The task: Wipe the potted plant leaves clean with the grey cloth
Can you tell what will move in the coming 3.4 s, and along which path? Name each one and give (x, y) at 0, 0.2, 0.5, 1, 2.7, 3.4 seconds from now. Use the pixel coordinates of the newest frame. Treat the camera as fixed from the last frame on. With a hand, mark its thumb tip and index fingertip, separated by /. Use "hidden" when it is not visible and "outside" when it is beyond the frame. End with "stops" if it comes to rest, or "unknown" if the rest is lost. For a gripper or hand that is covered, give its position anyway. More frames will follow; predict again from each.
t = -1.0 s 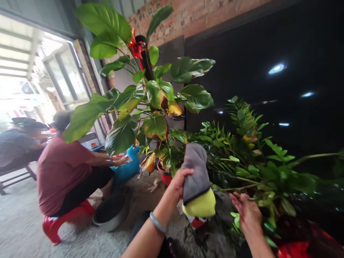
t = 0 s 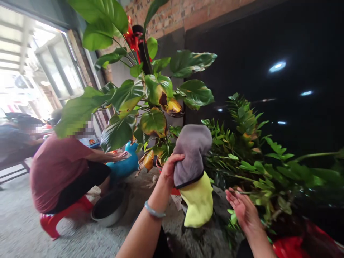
grey and yellow cloth: (193, 171) (201, 204) (192, 180) (199, 186) (225, 240) (213, 229)
left hand: (186, 158)/(188, 151) (201, 193)/(204, 186) (187, 158)/(188, 156) (193, 169)/(195, 161) (220, 222)/(215, 216) (205, 201)/(205, 213)

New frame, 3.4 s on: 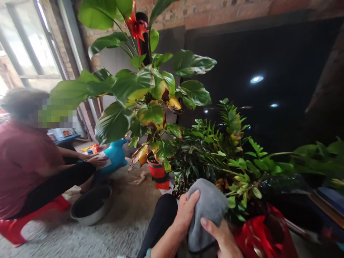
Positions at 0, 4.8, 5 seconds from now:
grey and yellow cloth: (207, 214) (181, 172) (185, 198)
right hand: (205, 215)/(204, 206) (184, 172)/(182, 173) (186, 190)/(185, 192)

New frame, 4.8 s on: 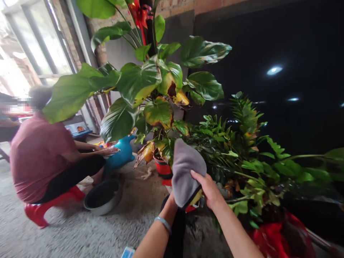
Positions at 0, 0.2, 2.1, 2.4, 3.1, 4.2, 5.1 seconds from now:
grey and yellow cloth: (188, 173) (192, 201) (223, 159) (200, 213) (215, 190) (197, 195) (220, 188)
right hand: (191, 174)/(189, 174) (193, 193)/(192, 194) (219, 166)/(216, 169) (207, 201)/(207, 199) (214, 193)/(214, 195) (247, 186)/(244, 193) (240, 187)/(233, 192)

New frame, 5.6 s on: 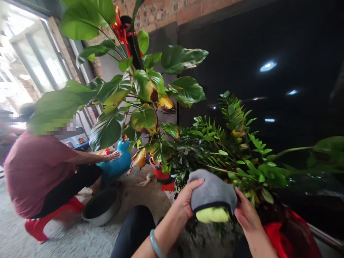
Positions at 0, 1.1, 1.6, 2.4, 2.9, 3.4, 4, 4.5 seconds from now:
grey and yellow cloth: (212, 196) (204, 196) (204, 198) (183, 150) (183, 157) (184, 169) (170, 162) (188, 168)
left hand: (203, 180)/(206, 184) (200, 196)/(197, 188) (199, 180)/(198, 178) (179, 148)/(176, 148) (179, 154)/(175, 155) (178, 162)/(174, 163) (168, 156)/(164, 157) (185, 160)/(181, 160)

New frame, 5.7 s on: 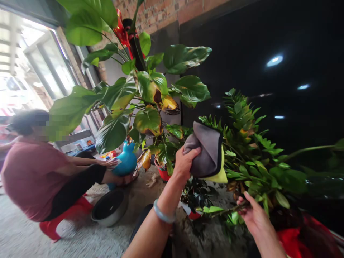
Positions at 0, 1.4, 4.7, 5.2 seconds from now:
grey and yellow cloth: (206, 152) (210, 200) (188, 199) (185, 199)
left hand: (201, 152)/(199, 149) (197, 184)/(194, 184) (186, 187)/(183, 187) (187, 187)/(185, 187)
right hand: (240, 192)/(244, 196) (241, 202)/(245, 202) (189, 188)/(195, 185) (189, 190)/(194, 191)

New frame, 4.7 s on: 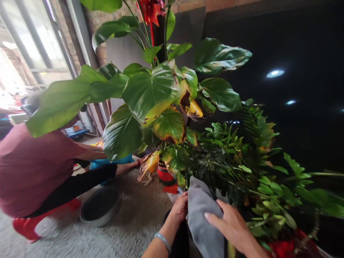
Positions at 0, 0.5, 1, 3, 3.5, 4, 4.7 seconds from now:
grey and yellow cloth: (206, 217) (202, 216) (220, 203) (200, 201) (202, 205) (206, 197) (214, 226)
left hand: (196, 197)/(191, 196) (196, 197)/(192, 196) (196, 196)/(192, 196) (195, 193)/(196, 197) (198, 196)/(196, 196) (199, 194)/(198, 197) (199, 195)/(198, 199)
right hand: (209, 206)/(212, 201) (209, 207)/(210, 207) (231, 196)/(228, 200) (204, 196)/(200, 194) (205, 199)/(202, 197) (213, 195)/(210, 194) (227, 216)/(223, 214)

